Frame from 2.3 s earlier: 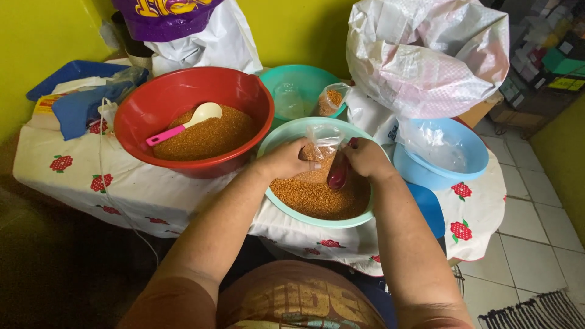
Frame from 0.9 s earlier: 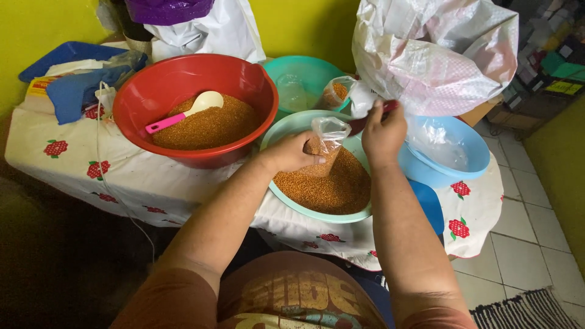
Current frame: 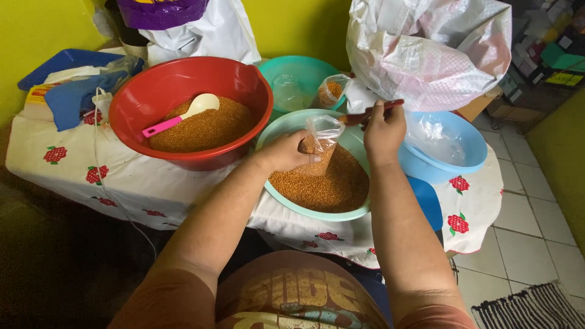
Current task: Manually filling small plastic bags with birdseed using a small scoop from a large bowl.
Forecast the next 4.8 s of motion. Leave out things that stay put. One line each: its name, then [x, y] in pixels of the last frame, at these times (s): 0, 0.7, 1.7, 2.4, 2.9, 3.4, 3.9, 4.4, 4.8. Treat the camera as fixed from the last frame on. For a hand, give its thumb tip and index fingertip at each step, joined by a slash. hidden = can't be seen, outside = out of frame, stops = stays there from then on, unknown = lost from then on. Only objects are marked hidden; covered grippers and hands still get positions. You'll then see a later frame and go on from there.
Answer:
small dark red scoop: [367, 114] [340, 151] [364, 113] [362, 122] [361, 109] [340, 153] [366, 118] [359, 119] [344, 151]
right hand: [381, 104]/[377, 108] [334, 138]/[339, 139] [374, 103]/[372, 107] [372, 108]/[368, 115] [377, 102]/[374, 102] [338, 135]/[343, 139] [384, 104]/[380, 111] [364, 112]/[366, 116] [341, 135]/[346, 138]

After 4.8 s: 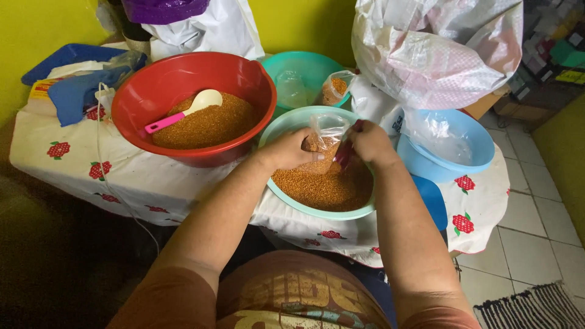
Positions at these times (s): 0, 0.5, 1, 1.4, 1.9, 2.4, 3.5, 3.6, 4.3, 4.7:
small clear plastic bag of birdseed: [323, 145] [323, 144] [324, 144] [324, 147] [325, 149] [312, 121] [311, 124] [312, 127] [316, 136] [317, 137]
small dark red scoop: [347, 148] [369, 105] [362, 125] [362, 124] [347, 151] [351, 131] [351, 133] [350, 138] [338, 157] [341, 152]
left hand: [325, 155]/[311, 131] [328, 157]/[312, 131] [325, 155]/[311, 132] [323, 156]/[315, 141] [321, 168]/[312, 141] [316, 136]/[304, 112] [313, 140]/[300, 118] [314, 142]/[304, 119] [315, 150]/[305, 127] [317, 155]/[305, 130]
right hand: [344, 132]/[349, 135] [384, 99]/[384, 101] [371, 111]/[374, 115] [372, 108]/[373, 110] [349, 129]/[354, 131] [353, 121]/[358, 122] [352, 125]/[355, 124] [352, 131]/[352, 130] [337, 136]/[342, 141] [342, 130]/[341, 137]

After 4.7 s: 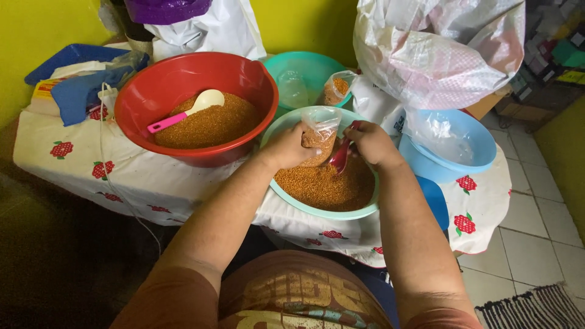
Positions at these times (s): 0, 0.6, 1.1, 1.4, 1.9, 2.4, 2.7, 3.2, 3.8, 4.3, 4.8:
small dark red scoop: [343, 152] [368, 94] [345, 150] [343, 149] [378, 108] [352, 132] [344, 149] [381, 104] [340, 156] [336, 154] [336, 154]
left hand: [319, 154]/[307, 129] [322, 148]/[310, 128] [324, 154]/[311, 130] [322, 153]/[310, 130] [323, 152]/[310, 129] [323, 150]/[308, 129] [322, 139]/[308, 116] [312, 128]/[321, 112] [303, 122]/[312, 122] [296, 114]/[308, 105] [308, 135]/[319, 128]
right hand: [344, 129]/[342, 136] [390, 82]/[386, 85] [350, 125]/[352, 127] [341, 126]/[344, 128] [403, 97]/[395, 102] [364, 112]/[365, 114] [348, 126]/[351, 129] [405, 99]/[403, 100] [338, 140]/[342, 141] [346, 137]/[348, 129] [340, 135]/[331, 130]

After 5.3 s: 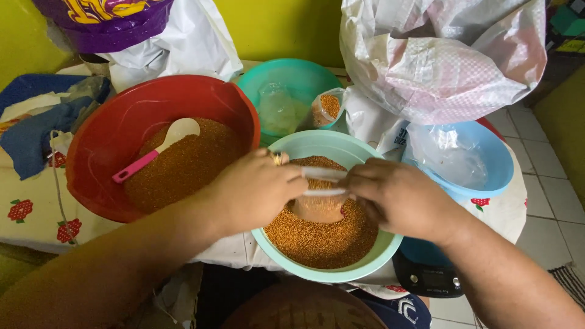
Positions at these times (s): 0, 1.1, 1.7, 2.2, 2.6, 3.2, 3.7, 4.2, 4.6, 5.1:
small clear plastic bag of birdseed: [320, 195] [307, 220] [310, 195] [310, 191] [311, 190] [319, 189] [318, 188] stops
left hand: [291, 187]/[302, 190] [294, 223]/[291, 202] [285, 177]/[292, 158] [301, 173]/[311, 157] [291, 169]/[297, 164] [309, 191]/[307, 190] [327, 226]/[304, 156] [327, 215]/[312, 174] [322, 216]/[307, 173] [315, 208]/[304, 174]
right hand: [355, 200]/[348, 198] [311, 249]/[319, 219] [345, 179]/[346, 171] [336, 192]/[331, 188] [335, 192]/[333, 191] [333, 173]/[324, 165] [323, 171]/[316, 167] [331, 170]/[325, 165] [333, 188]/[332, 181] [346, 173]/[344, 171]

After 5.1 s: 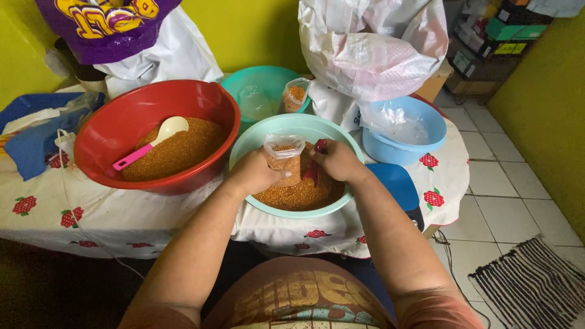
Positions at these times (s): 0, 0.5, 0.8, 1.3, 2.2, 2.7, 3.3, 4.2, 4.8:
small dark red scoop: [314, 166] [323, 157] [322, 155] [325, 150] [332, 126] [323, 143] [330, 117] [334, 117] [312, 157]
right hand: [312, 151]/[312, 152] [323, 137]/[324, 142] [325, 137]/[324, 141] [328, 132]/[328, 136] [346, 109]/[344, 114] [328, 123]/[329, 126] [342, 107]/[340, 109] [350, 104]/[344, 109] [309, 138]/[313, 139]

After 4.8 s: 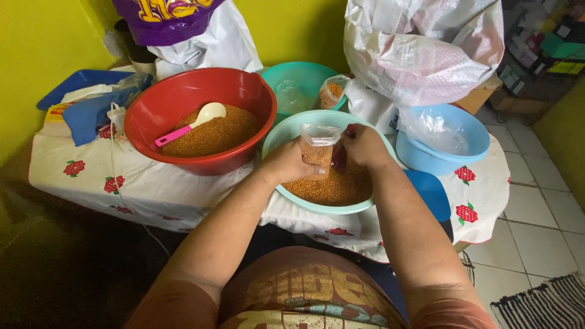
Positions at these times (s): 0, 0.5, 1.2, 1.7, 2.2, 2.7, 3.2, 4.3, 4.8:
small dark red scoop: [342, 154] [367, 123] [343, 153] [342, 155] [345, 153] [344, 152] [344, 153] [343, 153] [345, 144]
right hand: [341, 134]/[346, 137] [388, 109]/[382, 116] [342, 139]/[347, 141] [339, 139]/[344, 141] [344, 136]/[347, 139] [343, 137]/[346, 139] [345, 138]/[347, 138] [343, 138]/[344, 139] [346, 126]/[351, 129]

